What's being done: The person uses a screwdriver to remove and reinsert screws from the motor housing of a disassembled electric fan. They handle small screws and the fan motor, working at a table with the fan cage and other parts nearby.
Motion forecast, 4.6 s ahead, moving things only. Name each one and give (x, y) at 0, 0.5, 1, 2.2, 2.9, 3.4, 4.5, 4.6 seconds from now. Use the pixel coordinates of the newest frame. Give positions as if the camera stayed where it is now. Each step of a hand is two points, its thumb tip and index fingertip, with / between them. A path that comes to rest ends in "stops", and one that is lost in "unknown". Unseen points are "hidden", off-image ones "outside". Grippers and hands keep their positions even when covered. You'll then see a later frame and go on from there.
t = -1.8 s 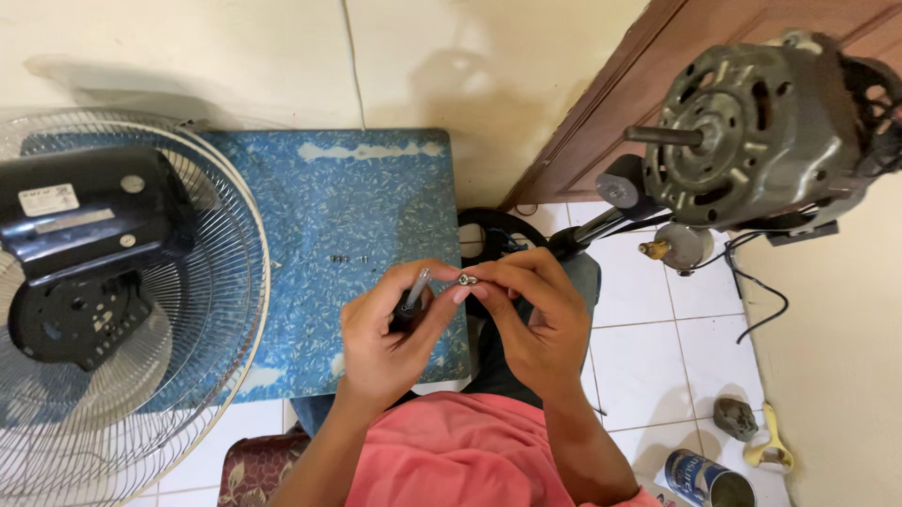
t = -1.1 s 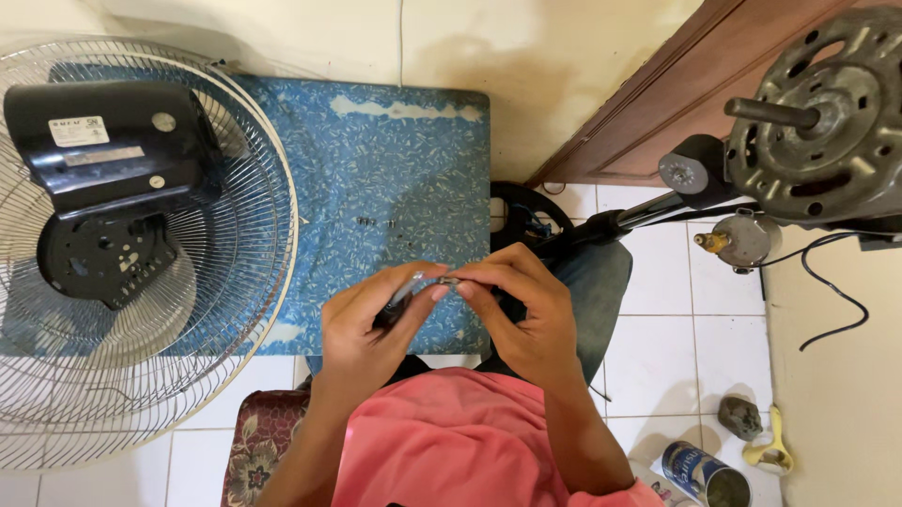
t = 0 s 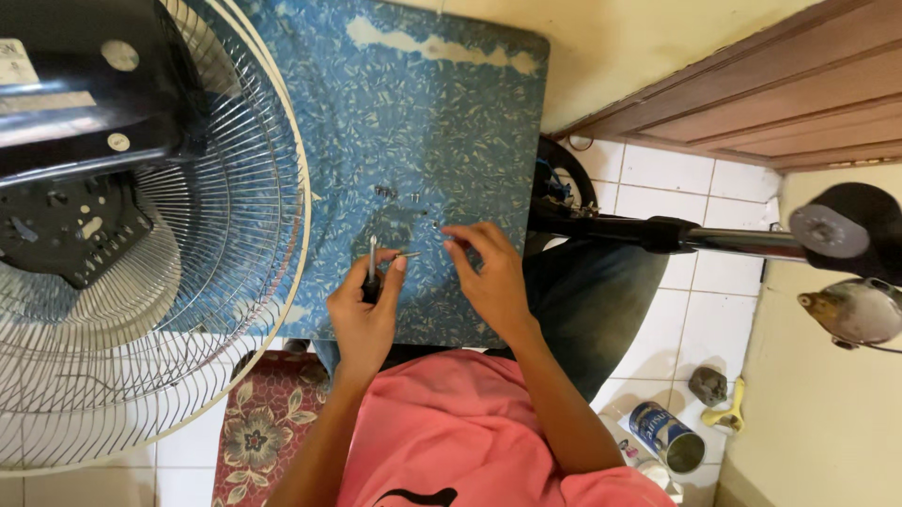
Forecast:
black-handled screwdriver: (372, 275) (377, 261) (376, 259) (427, 349) (437, 364) (437, 364) (439, 353) (441, 353)
long metal screw: (409, 253) (411, 242) (411, 242) (485, 332) (493, 348) (492, 347) (494, 340) (495, 340)
small metal nut: (438, 231) (434, 224) (433, 230) (506, 335) (515, 349) stops
left hand: (399, 261)/(395, 257) (402, 249)/(395, 244) (403, 247)/(398, 243) (472, 337)/(466, 330) (480, 355)/(478, 338) (482, 355)/(478, 339) (483, 347)/(480, 333) (484, 347)/(481, 333)
right hand: (442, 238)/(439, 220) (430, 227)/(430, 207) (427, 225)/(428, 210) (509, 344)/(515, 321) (517, 354)/(517, 331) (518, 353)/(517, 342) (516, 347)/(514, 332) (520, 347)/(516, 332)

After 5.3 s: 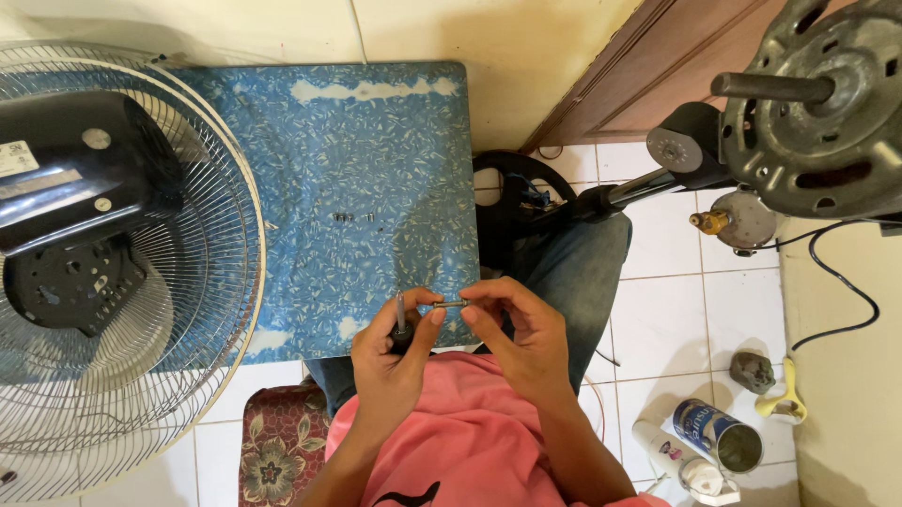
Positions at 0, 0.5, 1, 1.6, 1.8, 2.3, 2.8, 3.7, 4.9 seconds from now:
right hand: (453, 305)/(455, 283) (463, 303)/(460, 291) (468, 303)/(462, 285) (460, 300)/(456, 284) (464, 301)/(460, 285) (465, 306)/(462, 289) (464, 306)/(461, 289) (467, 312)/(464, 295) (472, 308)/(462, 296)

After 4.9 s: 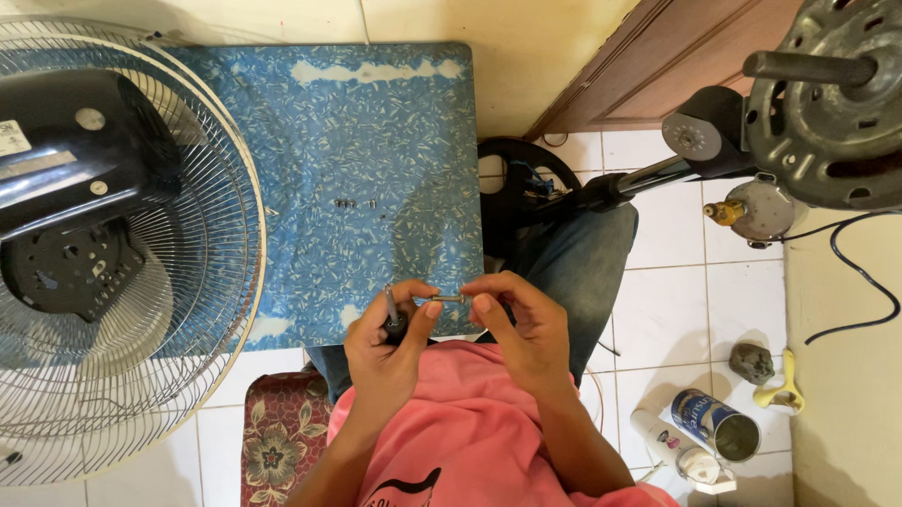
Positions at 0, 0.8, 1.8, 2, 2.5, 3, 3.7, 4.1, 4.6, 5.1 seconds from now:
right hand: (477, 300)/(467, 288) (461, 299)/(453, 280) (470, 303)/(461, 283) (463, 301)/(455, 280) (473, 314)/(463, 305) (475, 310)/(466, 291) (469, 315)/(461, 291) (464, 315)/(462, 290) (453, 308)/(457, 285) (451, 301)/(454, 283)

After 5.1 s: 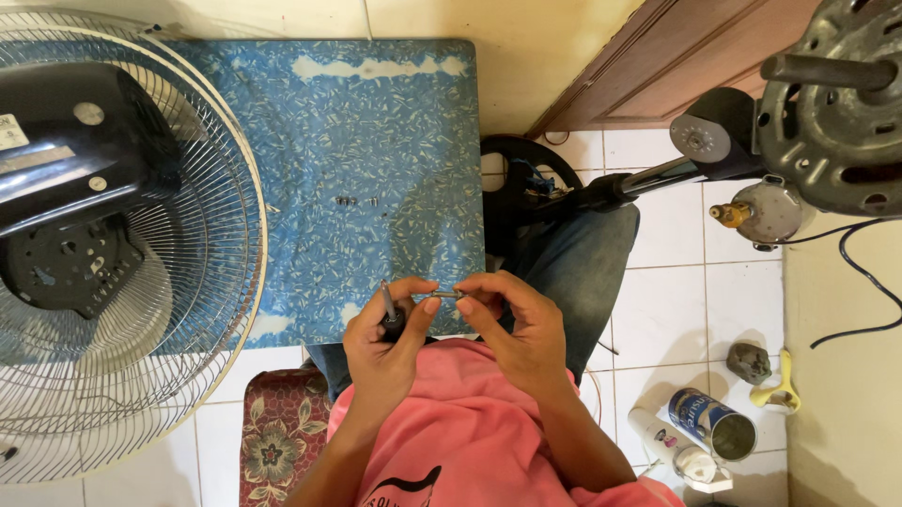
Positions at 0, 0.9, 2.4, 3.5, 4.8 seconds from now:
black-handled screwdriver: (392, 315) (390, 313) (354, 266) (367, 254) (394, 269)
long metal screw: (444, 293) (441, 293) (377, 241) (373, 234) hidden
left hand: (433, 300)/(430, 286) (431, 301)/(430, 289) (382, 256)/(378, 251) (378, 247)/(372, 240) (413, 259)/(409, 252)
right hand: (454, 299)/(458, 281) (450, 295)/(451, 277) (391, 255)/(382, 232) (391, 246)/(382, 227) (469, 266)/(461, 240)

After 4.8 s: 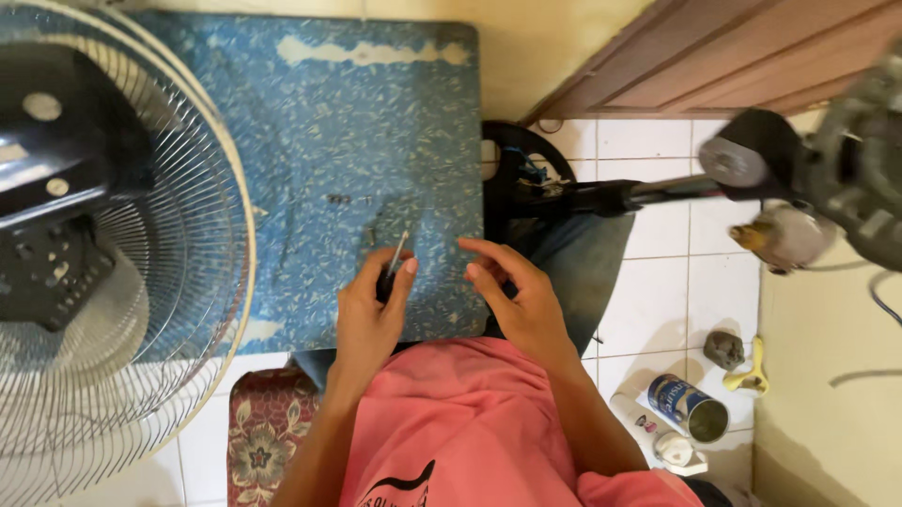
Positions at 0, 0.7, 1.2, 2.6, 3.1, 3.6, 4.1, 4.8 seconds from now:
black-handled screwdriver: (390, 273) (569, 283) (638, 267) (684, 234) (690, 232) (697, 225) (730, 233) (726, 226)
left hand: (411, 263)/(406, 255) (594, 296)/(586, 263) (646, 286)/(653, 249) (700, 256)/(702, 222) (707, 250)/(709, 219) (681, 244)/(728, 203) (697, 257)/(747, 213) (687, 252)/(754, 193)
right hand: (470, 272)/(461, 243) (701, 308)/(745, 279) (765, 298)/(792, 249) (820, 260)/(788, 236) (820, 260)/(788, 236) (812, 258)/(787, 238) (810, 239)/(798, 230) (792, 242)/(792, 242)

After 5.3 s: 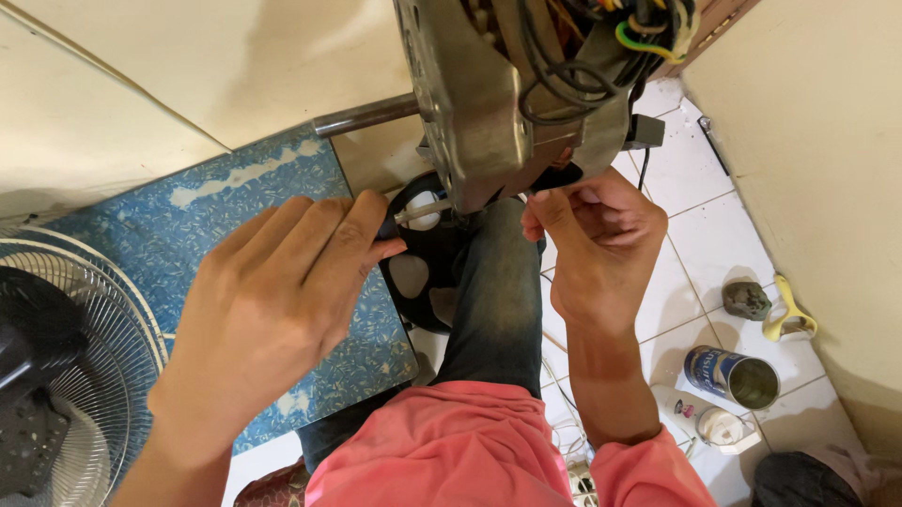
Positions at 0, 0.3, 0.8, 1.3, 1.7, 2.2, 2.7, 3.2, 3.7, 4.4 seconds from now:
left hand: (390, 252)/(371, 198) (388, 248)/(371, 198) (384, 244)/(366, 201) (367, 250)/(352, 206) (382, 244)/(364, 220) (384, 245)/(363, 213) (390, 247)/(365, 203) (390, 249)/(361, 205) (387, 252)/(361, 210) (382, 253)/(350, 220)
right hand: (542, 190)/(545, 196) (538, 190)/(543, 196) (537, 192)/(542, 191) (551, 189)/(544, 187) (547, 186)/(544, 170) (541, 189)/(541, 177) (539, 191)/(540, 179) (535, 191)/(537, 185) (533, 196)/(532, 193) (539, 190)/(540, 179)

